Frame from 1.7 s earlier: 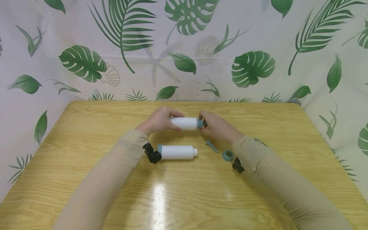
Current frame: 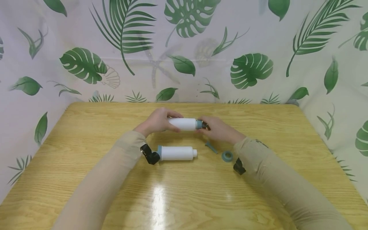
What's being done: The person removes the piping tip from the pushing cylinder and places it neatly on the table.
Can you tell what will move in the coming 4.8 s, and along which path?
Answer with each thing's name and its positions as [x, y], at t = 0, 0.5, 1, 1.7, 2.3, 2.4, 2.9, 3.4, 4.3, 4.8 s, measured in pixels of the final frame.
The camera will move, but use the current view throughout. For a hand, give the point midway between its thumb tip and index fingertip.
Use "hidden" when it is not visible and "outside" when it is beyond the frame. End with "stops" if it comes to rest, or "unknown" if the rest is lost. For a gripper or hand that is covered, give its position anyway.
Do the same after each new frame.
left hand: [188, 123] [187, 124] [184, 126] [183, 125] [186, 124] [186, 124] [191, 123] [200, 128] [199, 124] [199, 125]

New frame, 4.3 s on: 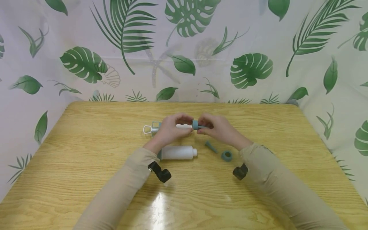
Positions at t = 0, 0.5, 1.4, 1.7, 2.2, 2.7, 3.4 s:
teal screw collar cap: [195, 125] [196, 125] [196, 125] [196, 124] [197, 124] [204, 124] [221, 125]
long teal piping tip: [202, 127] [203, 126] [192, 125] [200, 123] [201, 123] [196, 122] [203, 121]
right hand: [202, 128] [205, 124] [203, 121] [202, 123] [202, 124] [208, 123] [222, 125]

